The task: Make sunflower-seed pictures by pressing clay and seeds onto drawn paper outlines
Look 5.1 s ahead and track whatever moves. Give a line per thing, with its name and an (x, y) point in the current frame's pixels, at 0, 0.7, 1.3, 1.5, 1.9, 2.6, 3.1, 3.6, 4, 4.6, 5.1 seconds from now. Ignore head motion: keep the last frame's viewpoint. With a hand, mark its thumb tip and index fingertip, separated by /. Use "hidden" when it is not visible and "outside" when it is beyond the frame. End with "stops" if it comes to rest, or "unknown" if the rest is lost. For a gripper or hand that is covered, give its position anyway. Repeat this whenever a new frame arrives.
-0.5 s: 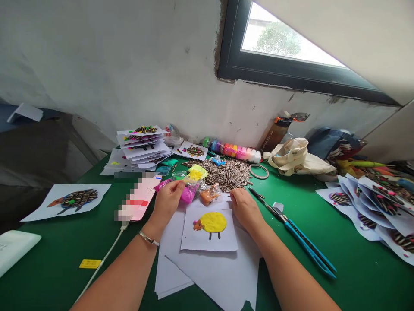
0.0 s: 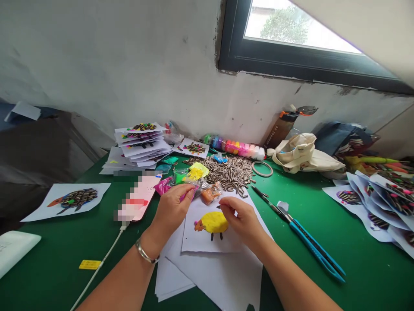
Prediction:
striped sunflower seed: (219, 206) (204, 218) hidden hidden hidden hidden (204, 218) stops
striped sunflower seed: hidden hidden hidden hidden hidden hidden hidden hidden (227, 200) (203, 224) (204, 223)
left hand: (192, 190)/(196, 187) (199, 205)/(204, 208) (198, 212)/(199, 221) (198, 212)/(199, 221) (200, 214)/(201, 221) (196, 212)/(202, 217) (196, 210)/(203, 214) (195, 209)/(203, 213) (198, 209)/(204, 216) stops
right hand: (224, 206)/(218, 206) (207, 215)/(204, 218) (205, 216)/(202, 219) (204, 217)/(202, 220) (203, 217)/(201, 219) (202, 225)/(200, 226) (233, 200)/(225, 196) (246, 195)/(242, 197) (230, 202)/(226, 204) (208, 223)/(202, 228) (205, 223)/(201, 227)

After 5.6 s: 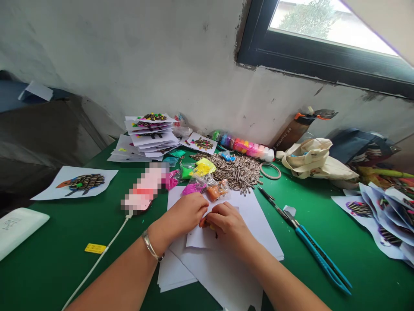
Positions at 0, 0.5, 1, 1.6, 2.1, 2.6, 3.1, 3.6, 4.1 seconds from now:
left hand: (206, 206)/(208, 214) (206, 212)/(206, 217) (206, 215)/(209, 215) (207, 207)/(212, 211) (209, 210)/(210, 214) (209, 211)/(211, 214) (206, 212)/(215, 215) (208, 211)/(215, 214) (209, 208)/(214, 214)
right hand: (210, 219)/(203, 225) (225, 210)/(218, 212) (238, 200)/(231, 200) (247, 194)/(238, 189) (244, 194)/(241, 195) (245, 194)/(241, 196) (244, 196)/(239, 197) (246, 195)/(240, 193) (248, 195)/(241, 192)

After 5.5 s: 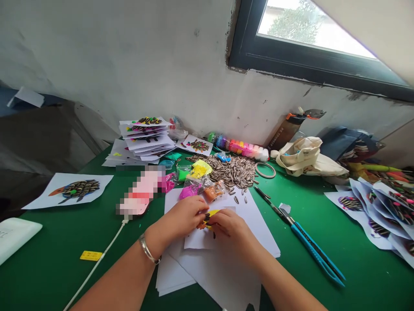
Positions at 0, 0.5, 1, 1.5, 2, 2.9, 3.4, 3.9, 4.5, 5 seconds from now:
right hand: (217, 225)/(207, 229) (213, 223)/(208, 227) (210, 223)/(208, 230) (215, 221)/(215, 225) (215, 218)/(215, 226) (218, 217)/(212, 221) (218, 220)/(211, 221) (215, 222)/(213, 226) (239, 202)/(232, 200) (229, 184)/(225, 187)

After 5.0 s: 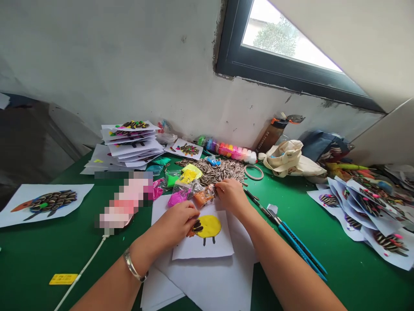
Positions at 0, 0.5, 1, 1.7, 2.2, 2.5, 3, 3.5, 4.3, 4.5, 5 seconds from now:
left hand: (195, 218)/(201, 221) (196, 218)/(201, 219) (197, 227)/(201, 225) (196, 229)/(202, 225) (196, 230)/(202, 224) (196, 229)/(202, 225) (196, 230)/(203, 223) (195, 231)/(204, 224) (197, 225)/(203, 222) (196, 216)/(202, 213) (196, 218)/(203, 217)
right hand: (219, 188)/(216, 192) (230, 193)/(226, 194) (211, 234)/(203, 238) (206, 230)/(202, 236) (205, 233)/(202, 238) (204, 233)/(202, 238) (210, 232)/(206, 238) (208, 236)/(207, 245) (226, 209)/(220, 209) (229, 194)/(223, 195) (210, 185)/(205, 183)

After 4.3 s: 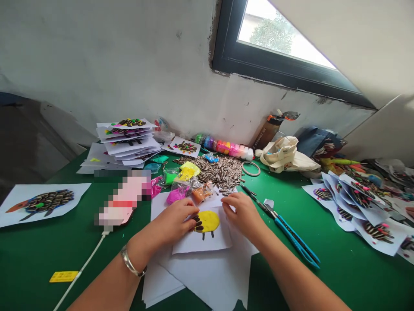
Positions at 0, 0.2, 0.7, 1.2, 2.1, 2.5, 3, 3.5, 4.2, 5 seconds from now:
bag of orange clay: (201, 194) (201, 194) (199, 194) (190, 189) stops
left hand: (196, 221)/(201, 218) (194, 212)/(201, 209) (194, 214)/(201, 213) (191, 209)/(197, 196) (195, 212)/(201, 212) (194, 214)/(200, 212) (192, 217)/(200, 213) (192, 215)/(199, 211) (195, 216)/(201, 212) (196, 217)/(201, 213)
right hand: (224, 204)/(218, 205) (226, 190)/(220, 191) (208, 182)/(203, 180) (207, 180)/(203, 185) (215, 210)/(209, 213) (212, 216)/(203, 217) (214, 216)/(205, 216) (212, 217)/(203, 217) (210, 216)/(202, 217) (212, 214)/(207, 218)

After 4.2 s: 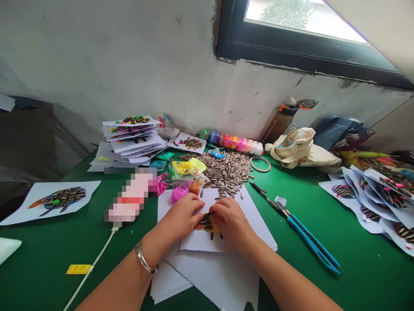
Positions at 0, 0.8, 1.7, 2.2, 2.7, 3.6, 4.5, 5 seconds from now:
right hand: (216, 213)/(209, 214) (218, 211)/(213, 215) (223, 200)/(220, 203) (218, 216)/(214, 223) (217, 218)/(213, 222) (214, 217)/(212, 223) (228, 198)/(220, 198) (230, 197)/(227, 202)

